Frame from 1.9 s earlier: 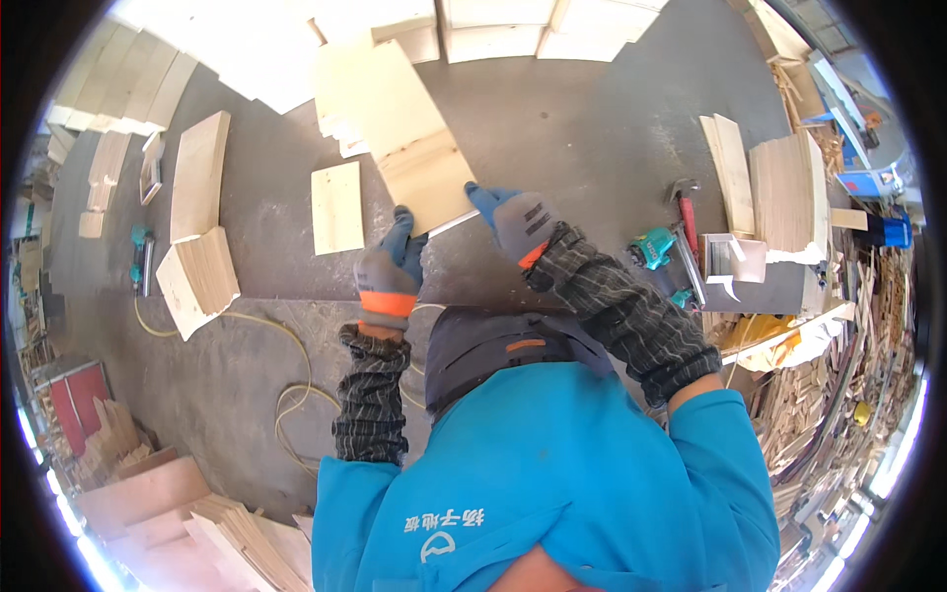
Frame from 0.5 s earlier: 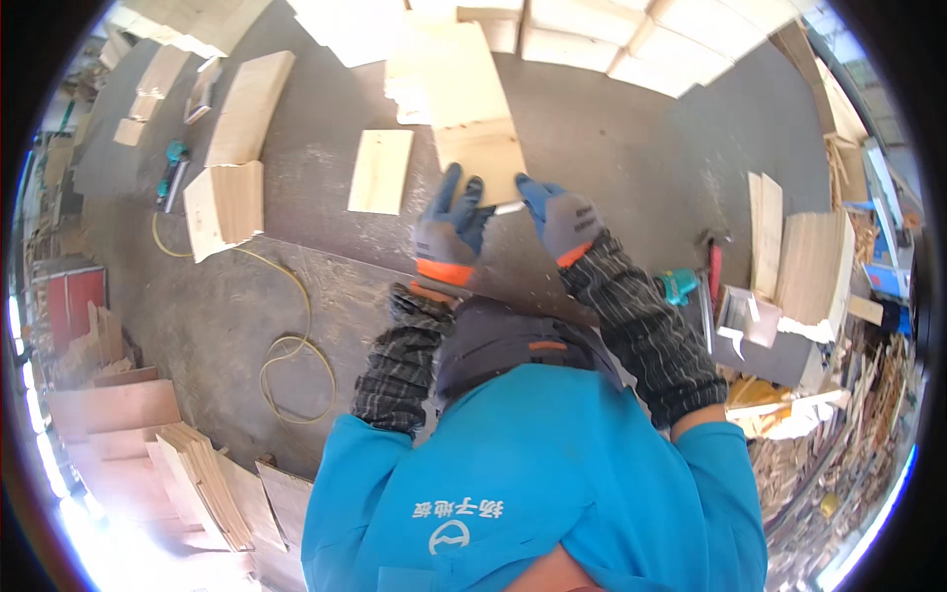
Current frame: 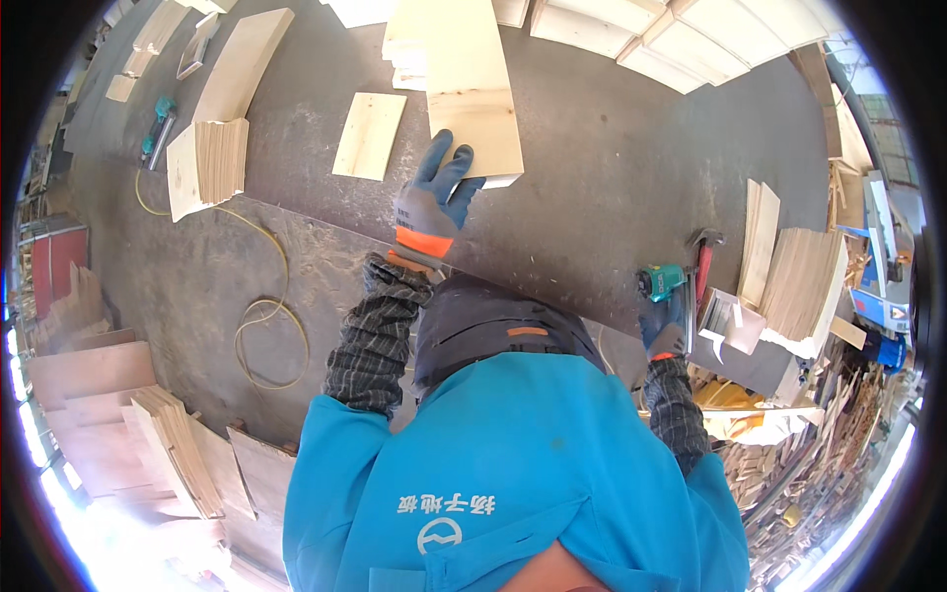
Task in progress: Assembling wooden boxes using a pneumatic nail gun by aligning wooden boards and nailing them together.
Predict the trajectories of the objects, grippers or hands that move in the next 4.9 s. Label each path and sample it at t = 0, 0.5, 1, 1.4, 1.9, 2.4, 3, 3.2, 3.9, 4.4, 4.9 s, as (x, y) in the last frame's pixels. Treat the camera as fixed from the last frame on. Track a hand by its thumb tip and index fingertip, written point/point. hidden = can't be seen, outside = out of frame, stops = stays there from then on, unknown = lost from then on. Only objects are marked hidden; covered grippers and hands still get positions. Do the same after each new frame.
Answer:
teal pneumatic nail gun: (669, 293) (683, 295) (606, 240) (578, 194) (581, 193) (580, 196) (580, 195) (603, 203) (531, 204) (522, 203) (521, 203)
left hand: (480, 182)/(472, 152) (478, 181)/(469, 151) (488, 184)/(481, 158) (491, 179)/(485, 154) (492, 179)/(483, 155) (492, 181)/(484, 155) (491, 181)/(487, 154) (490, 183)/(484, 154) (460, 192)/(453, 162) stops
right hand: (648, 312)/(679, 286) (669, 310)/(673, 298) (597, 279)/(592, 264) (568, 230)/(566, 222) (570, 231)/(566, 225) (565, 232)/(565, 225) (562, 230)/(562, 227) (585, 238)/(579, 247) (515, 239)/(513, 225) (499, 233)/(504, 234) (491, 234)/(496, 235)

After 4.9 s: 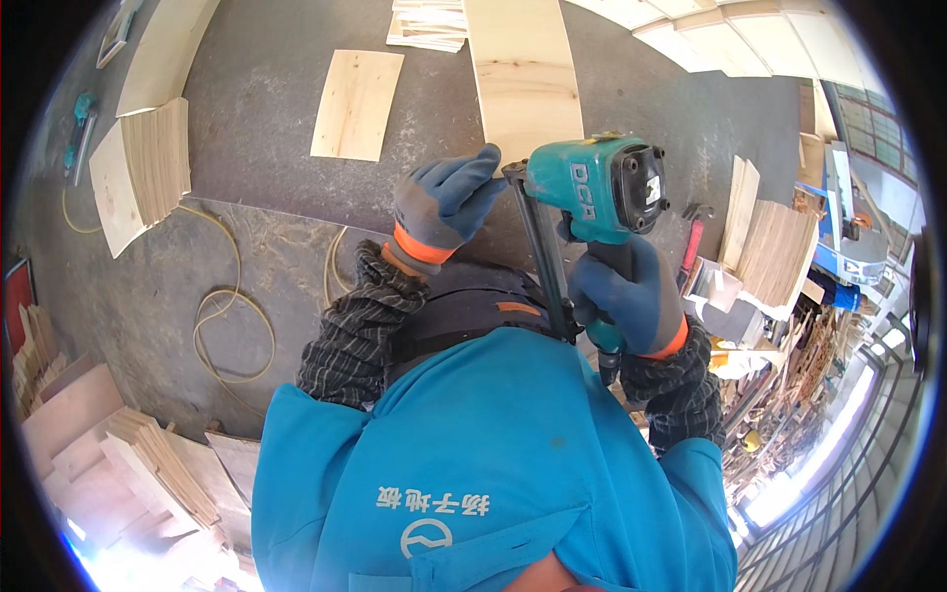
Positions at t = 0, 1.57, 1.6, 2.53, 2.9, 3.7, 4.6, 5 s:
long wooden board with dark knot streak: (524, 67) (526, 70) (526, 71) (522, 61) (635, 219) (690, 132) (646, 112) (646, 122)
short wooden end board: (355, 105) (355, 105) (355, 105) (355, 105) (355, 105) (361, 98) (491, 181) (486, 188)
teal pneumatic nail gun: (593, 218) (641, 222) (642, 222) (662, 245) stops
left hand: (499, 184)/(498, 158) (497, 182)/(492, 159) (497, 182)/(492, 159) (511, 114)/(498, 88) (602, 193)/(609, 165) (396, 124)/(338, 84) (501, 209)/(499, 193) (497, 203)/(508, 150)
right hand: (583, 266)/(576, 259) (632, 263)/(616, 247) (632, 263)/(616, 245) (645, 253)/(671, 229) (737, 242)/(738, 219) (718, 245)/(703, 225) (656, 197)/(631, 184) (646, 206)/(626, 194)

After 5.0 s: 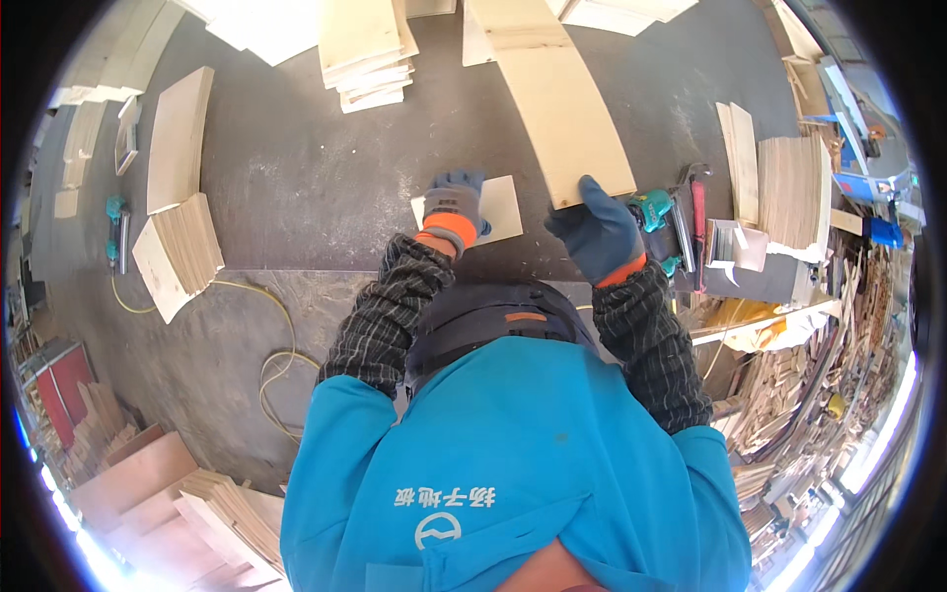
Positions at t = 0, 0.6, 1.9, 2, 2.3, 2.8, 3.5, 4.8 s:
long wooden board with dark knot streak: (562, 101) (533, 114) (526, 123) (528, 124) (529, 133) (523, 127) (524, 104) (532, 114)
short wooden end board: (476, 38) (475, 31) (470, 42) (470, 47) (471, 57) hidden hidden hidden
left hand: (483, 223)/(479, 173) (515, 221)/(509, 209) (503, 229)/(509, 216) (508, 229)/(511, 214) (516, 240)/(511, 206) (494, 224)/(483, 191) (498, 218)/(489, 185) (503, 219)/(512, 191)
right hand: (592, 180)/(572, 176) (542, 203)/(529, 238) (578, 232)/(573, 198) (582, 232)/(576, 197) (582, 230)/(572, 196) (580, 227)/(567, 190) (580, 221)/(567, 183) (581, 217)/(566, 184)

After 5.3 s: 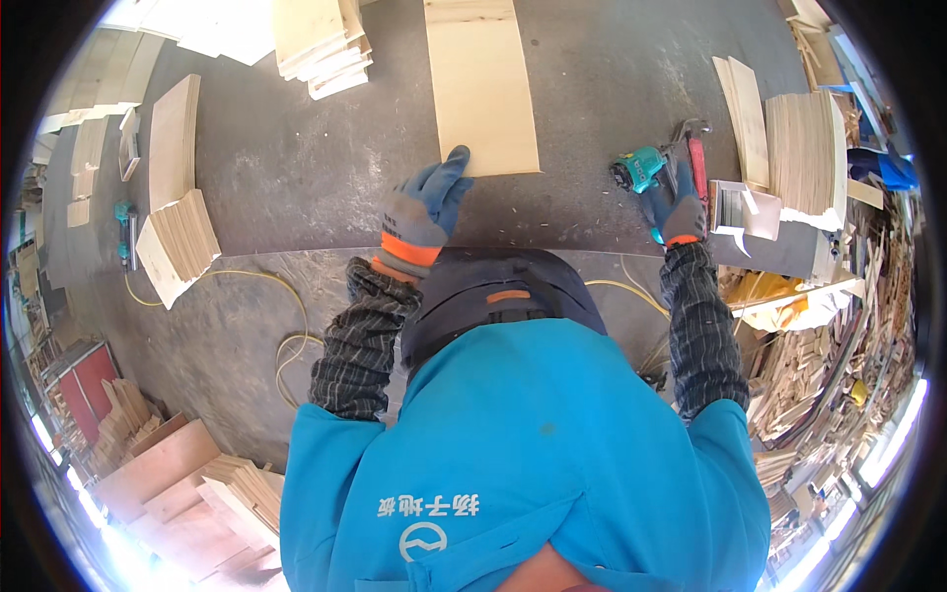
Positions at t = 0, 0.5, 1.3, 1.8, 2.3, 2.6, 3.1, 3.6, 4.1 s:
teal pneumatic nail gun: (650, 182) (653, 180) (606, 223) (602, 224) (600, 225) (624, 234) (554, 221) (541, 218) (539, 221)
right hand: (650, 184)/(675, 156) (651, 207)/(667, 182) (586, 275)/(586, 268) (581, 275)/(584, 267) (578, 272)/(580, 262) (592, 288)/(595, 278) (535, 277)/(541, 263) (519, 276)/(526, 257) (517, 277)/(526, 263)

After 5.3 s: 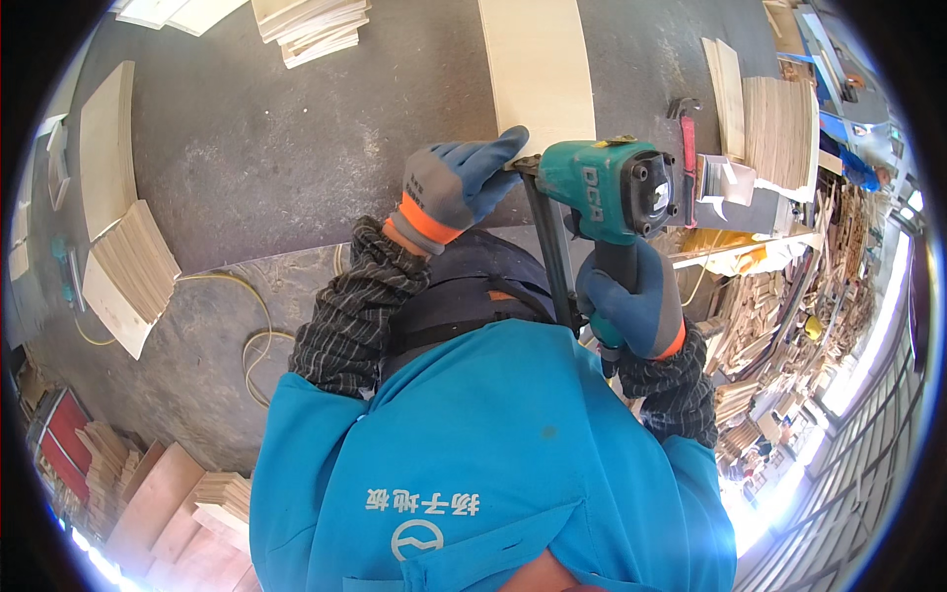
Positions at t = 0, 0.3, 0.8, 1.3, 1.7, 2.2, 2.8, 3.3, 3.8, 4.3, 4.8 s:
long wooden board with dark knot streak: (539, 56) (538, 56) (537, 58) (538, 58) (533, 61) (534, 61) (537, 49) (505, 61) (517, 66) (555, 74) (527, 62)
short wooden end board: hidden hidden hidden hidden hidden hidden hidden (550, 171) (498, 185) (531, 166) (492, 153)
teal pneumatic nail gun: (601, 216) (599, 218) (633, 221) (620, 218) (658, 226) (643, 221) (671, 200) (652, 163) stops
left hand: (506, 176)/(523, 140) (508, 174)/(522, 140) (525, 174)/(521, 138) (523, 172)/(518, 137) (523, 170)/(520, 136) (526, 172)/(521, 135) (508, 154)/(486, 103) (467, 124)/(472, 101) (469, 174)/(470, 142) (522, 180)/(521, 134) (490, 158)/(487, 143)
right hand: (593, 278)/(588, 259) (590, 278)/(584, 259) (617, 278)/(612, 267) (610, 275)/(605, 265) (641, 274)/(634, 259) (631, 273)/(622, 261) (655, 229)/(665, 214) (615, 193)/(641, 160) (597, 223)/(597, 205) (625, 171)/(662, 136) (718, 139)/(745, 139)

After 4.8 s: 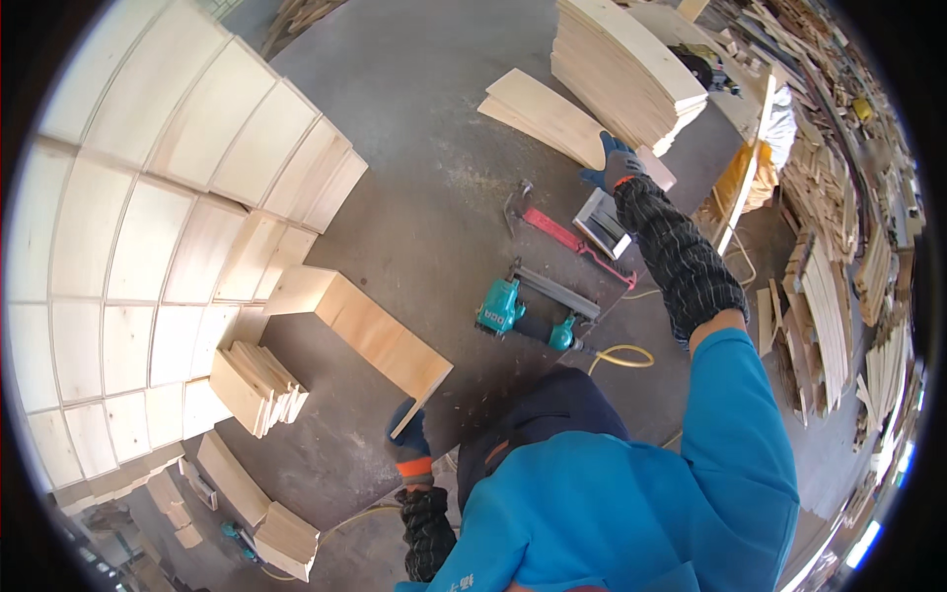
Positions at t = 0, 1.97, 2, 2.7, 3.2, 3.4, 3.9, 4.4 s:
long wooden board with dark knot streak: (382, 337) (323, 356) (323, 356) hidden hidden hidden hidden hidden
short wooden end board: (297, 290) (276, 319) (276, 319) hidden hidden hidden hidden hidden
long wooden board with gray smudges: (559, 115) (346, 323) (346, 323) (348, 333) stops
left hand: (416, 412)/(411, 401) (373, 384)/(370, 363) (372, 385)/(368, 363) (398, 419)/(373, 399) stops
right hand: (586, 174)/(608, 133) (413, 400)/(409, 349) (419, 399)/(413, 350) (445, 380)/(421, 364) (439, 377)/(419, 363) (443, 375)/(424, 361) stops

